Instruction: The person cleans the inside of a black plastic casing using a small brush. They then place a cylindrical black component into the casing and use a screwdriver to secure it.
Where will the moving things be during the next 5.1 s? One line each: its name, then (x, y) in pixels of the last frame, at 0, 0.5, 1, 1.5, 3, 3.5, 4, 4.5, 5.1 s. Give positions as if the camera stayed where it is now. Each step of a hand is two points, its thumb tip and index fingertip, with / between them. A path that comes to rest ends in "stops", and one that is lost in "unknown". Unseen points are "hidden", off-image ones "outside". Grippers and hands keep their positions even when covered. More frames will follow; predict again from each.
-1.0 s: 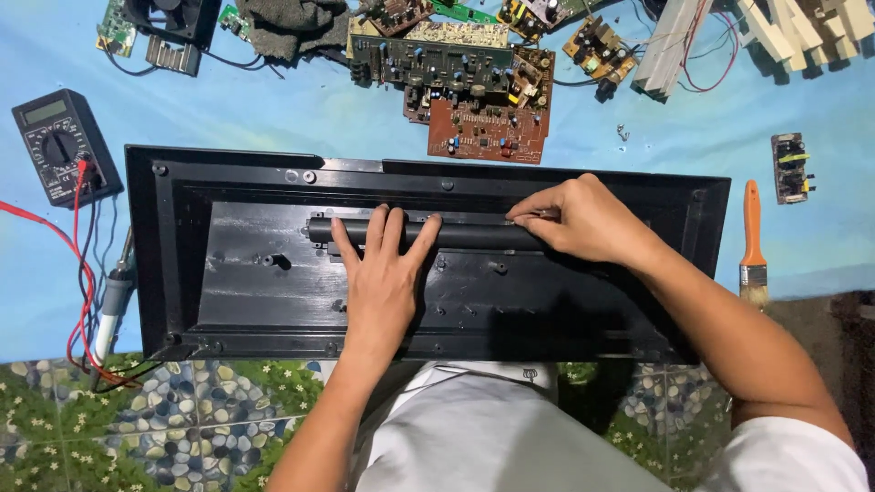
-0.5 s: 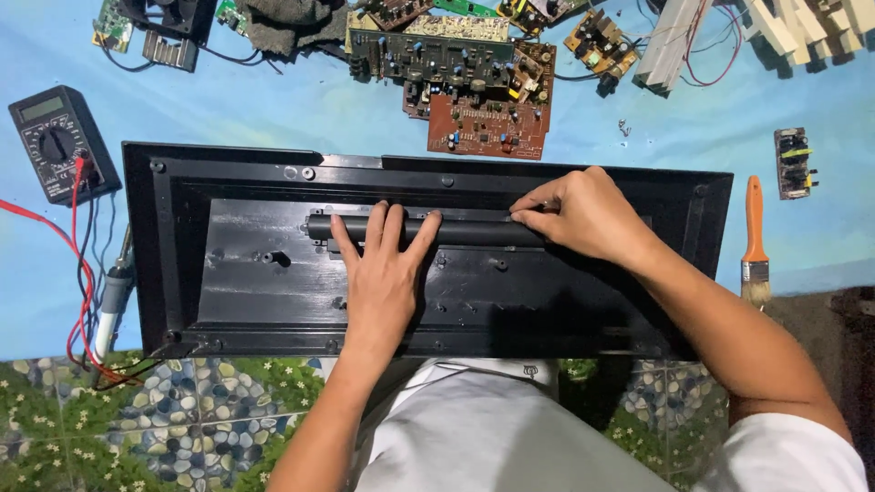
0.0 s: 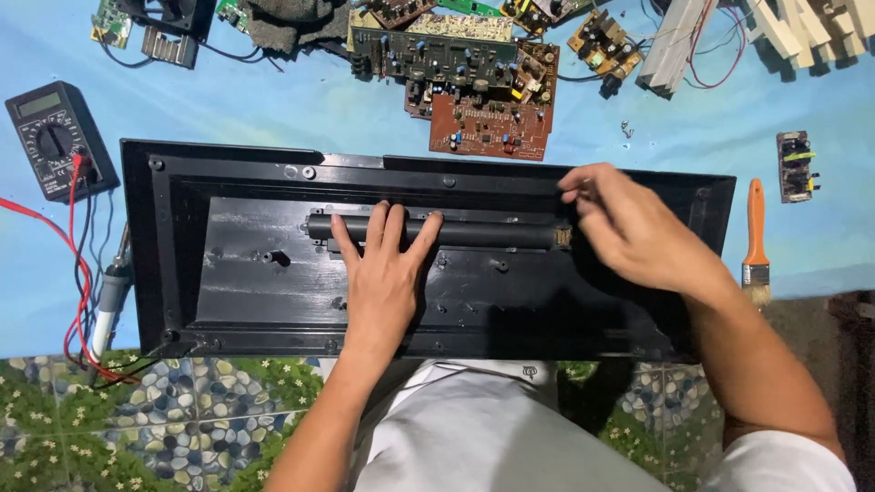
clear-handled screwdriver: (576, 202) (611, 196) (593, 205) (583, 202) (568, 201) (565, 201) stops
right hand: (594, 202)/(572, 180) (603, 225)/(588, 169) (592, 214)/(598, 195) (587, 213)/(600, 201) (582, 197)/(588, 149) (574, 198)/(580, 151) (571, 199)/(574, 154) stops

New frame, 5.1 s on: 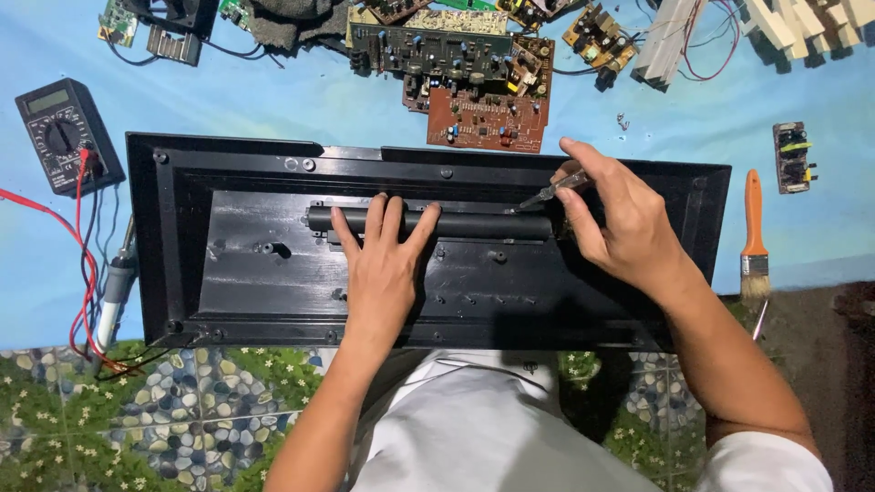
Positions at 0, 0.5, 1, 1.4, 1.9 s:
clear-handled screwdriver: (554, 190) (551, 190) (547, 192) (538, 199) (538, 191)
right hand: (561, 187)/(562, 142) (559, 188)/(556, 145) (552, 191)/(549, 148) (540, 201)/(528, 157) (530, 195)/(526, 155)

